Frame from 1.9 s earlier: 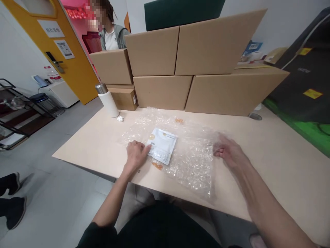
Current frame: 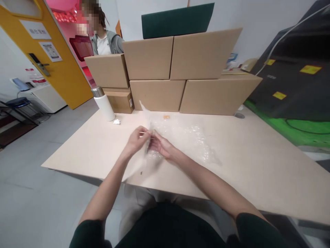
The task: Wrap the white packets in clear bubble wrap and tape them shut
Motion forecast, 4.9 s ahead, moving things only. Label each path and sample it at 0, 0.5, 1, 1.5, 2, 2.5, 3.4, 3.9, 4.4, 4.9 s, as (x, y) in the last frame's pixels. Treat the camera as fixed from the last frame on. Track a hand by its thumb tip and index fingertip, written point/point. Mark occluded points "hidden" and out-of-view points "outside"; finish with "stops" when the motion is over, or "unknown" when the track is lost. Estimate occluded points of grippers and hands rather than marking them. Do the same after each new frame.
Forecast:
clear bubble wrap sheet: (170, 140) (176, 136) (183, 136) (196, 133) (201, 139) (196, 149) (185, 142) (184, 141) (189, 140) (183, 134)
white packet with yellow dots: (150, 141) (162, 139) (169, 139) (189, 136) (194, 140) (190, 147) (181, 142) (181, 142) (183, 139) (163, 131)
left hand: (149, 133)/(147, 135) (173, 150)/(169, 146) (162, 132)/(158, 128) (201, 152)/(202, 147) (196, 146)/(198, 141) (175, 131)/(178, 130) (174, 155)/(172, 129) (174, 155)/(173, 130) (191, 167)/(190, 142) (152, 131)/(152, 131)
right hand: (153, 132)/(147, 138) (168, 135)/(168, 133) unknown

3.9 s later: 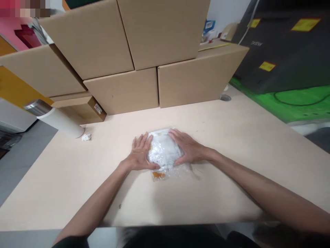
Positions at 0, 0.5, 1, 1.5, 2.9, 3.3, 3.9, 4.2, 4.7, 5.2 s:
clear bubble wrap sheet: (165, 153) (168, 153) (157, 151) (163, 162) (161, 163) (164, 163) (165, 167) stops
white packet with yellow dots: (163, 149) (165, 148) (134, 150) (143, 159) (149, 167) (149, 167) (167, 170) (168, 167) (138, 185) (125, 174)
left hand: (158, 167)/(153, 135) (177, 184)/(172, 152) (121, 151)/(123, 148) (127, 174)/(127, 169) (135, 160)/(133, 165) (112, 157)/(108, 152) (150, 175)/(150, 182) (160, 172)/(158, 173) (127, 183)/(127, 180) (111, 174)/(114, 176)
right hand: (174, 164)/(166, 132) (181, 140)/(182, 134) (195, 131)/(197, 127) (211, 126)/(216, 124) (202, 133)/(214, 123) (203, 141)/(211, 128) (181, 155)/(180, 151) (179, 155)/(179, 149) (154, 167)/(157, 157) (133, 166)/(137, 160)

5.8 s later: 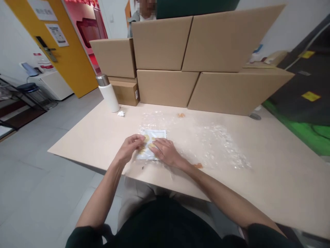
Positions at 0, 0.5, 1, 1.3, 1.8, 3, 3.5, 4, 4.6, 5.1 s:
clear bubble wrap sheet: (188, 141) (190, 142) (192, 139) (192, 138) (200, 136) (209, 129) (213, 158) (189, 139) stops
white packet with yellow dots: (152, 143) (152, 143) (187, 141) (186, 143) (193, 139) (213, 135) (217, 157) (189, 137) stops
left hand: (143, 138)/(143, 139) (142, 141)/(138, 144) (186, 144)/(187, 142) (190, 150)/(189, 144) (184, 131)/(181, 126) (222, 151)/(223, 141) (185, 119)/(200, 132) (184, 130)/(172, 122) (183, 149)/(181, 126) (181, 148)/(179, 126)
right hand: (150, 148)/(150, 145) (151, 147)/(151, 144) (196, 133)/(183, 140) (196, 140)/(192, 139) (198, 136)/(192, 143) (218, 129)/(225, 135) (232, 138)/(222, 137) (197, 127)/(199, 124) (195, 149)/(196, 124) (194, 148)/(196, 125)

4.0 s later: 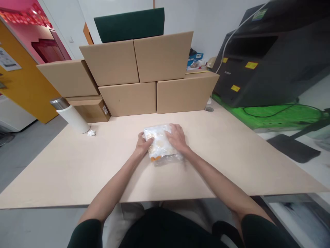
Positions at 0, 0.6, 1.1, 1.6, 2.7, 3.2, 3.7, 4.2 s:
clear bubble wrap sheet: (162, 144) (162, 146) (162, 146) (165, 143) (151, 138) (145, 146) stops
white packet with yellow dots: (161, 142) (161, 144) (161, 144) (163, 142) hidden (139, 150) (141, 150) (115, 153)
left hand: (154, 137)/(144, 132) (157, 156)/(152, 133) (156, 156)/(152, 134) (164, 156)/(157, 133) unknown
right hand: (165, 132)/(167, 129) (168, 152)/(165, 129) (167, 152)/(166, 129) (171, 140)/(170, 128) (175, 139)/(175, 140) (175, 141)/(179, 141) (175, 143)/(179, 143) (175, 144)/(179, 143)

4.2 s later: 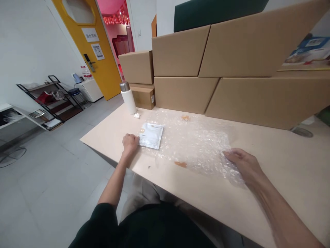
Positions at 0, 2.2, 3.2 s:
clear bubble wrap sheet: (183, 143) (191, 138) (208, 135)
white packet with yellow dots: (152, 136) (177, 139) (206, 139)
left hand: (137, 136)/(136, 140) (165, 131)/(165, 129) (214, 161)/(217, 152)
right hand: (221, 152)/(228, 154) (183, 129)/(179, 136) (209, 122)/(211, 125)

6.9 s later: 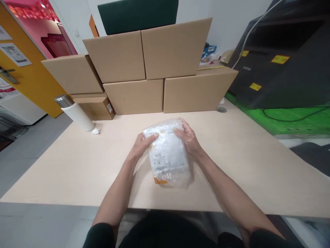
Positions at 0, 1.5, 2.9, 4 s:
clear bubble wrap sheet: (168, 154) (167, 148) (164, 144) (166, 144)
white packet with yellow dots: (168, 154) (166, 146) (163, 143) (166, 143)
left hand: (158, 135)/(159, 135) (164, 144)/(159, 135) (165, 143)/(165, 131) (165, 142)/(164, 132)
right hand: (173, 131)/(173, 125) (174, 129)/(179, 130) (164, 158)/(162, 132) (174, 163)/(169, 137)

